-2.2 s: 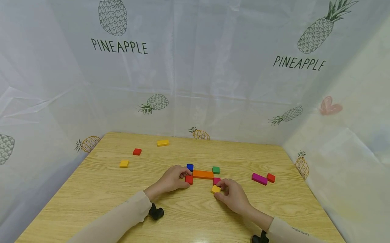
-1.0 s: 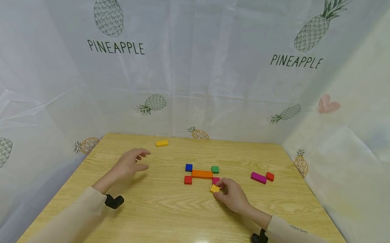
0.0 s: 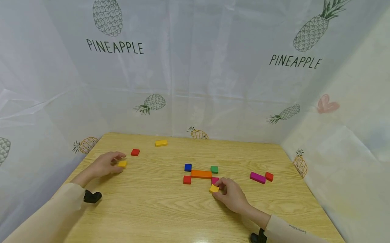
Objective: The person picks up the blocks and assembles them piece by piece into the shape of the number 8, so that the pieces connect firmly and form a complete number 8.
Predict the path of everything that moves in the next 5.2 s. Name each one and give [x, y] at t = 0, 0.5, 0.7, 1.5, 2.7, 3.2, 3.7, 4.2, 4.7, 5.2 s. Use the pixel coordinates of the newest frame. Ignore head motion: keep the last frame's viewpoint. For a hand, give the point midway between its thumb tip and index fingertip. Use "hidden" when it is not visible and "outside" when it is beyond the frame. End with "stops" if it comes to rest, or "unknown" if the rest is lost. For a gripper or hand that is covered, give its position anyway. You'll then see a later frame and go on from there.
yellow square block: [122, 164] [123, 164] [123, 164] [126, 164] [166, 180] [178, 188] [185, 189] stops
left hand: [122, 165] [122, 167] [123, 167] [127, 168] [168, 185] [181, 193] [187, 195] stops

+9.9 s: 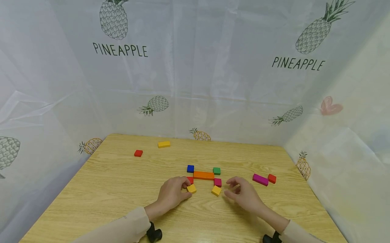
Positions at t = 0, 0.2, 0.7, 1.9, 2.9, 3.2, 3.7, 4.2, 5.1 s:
magenta rectangular block: [261, 180] [261, 180] [261, 180] [260, 179] [251, 179] [242, 179] [226, 182] [215, 188] [204, 193]
right hand: [228, 191] [239, 186] [260, 180] [264, 184] [254, 184] [246, 184] [229, 187] [217, 192] [206, 198]

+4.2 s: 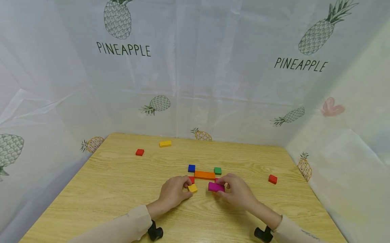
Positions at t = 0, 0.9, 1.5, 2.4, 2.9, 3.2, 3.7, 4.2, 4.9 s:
magenta rectangular block: [216, 188] [206, 193] stops
right hand: [218, 192] [207, 198] stops

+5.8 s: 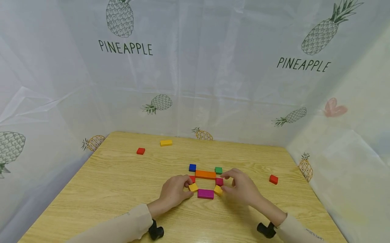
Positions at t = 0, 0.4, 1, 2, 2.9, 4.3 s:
red square block: [274, 180] hidden hidden [274, 178] [262, 172] [223, 160]
right hand: [224, 186] [252, 176] [272, 174] [277, 183] [264, 175] [225, 163]

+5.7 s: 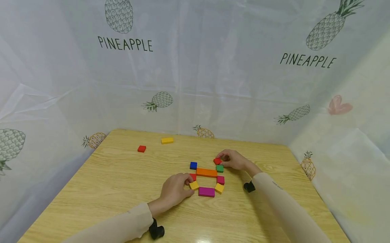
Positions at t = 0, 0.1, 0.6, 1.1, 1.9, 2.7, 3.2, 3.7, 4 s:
left hand: [194, 191] [194, 191] [194, 191] [194, 191] [194, 191] [193, 192] [192, 191] [178, 175] [165, 161]

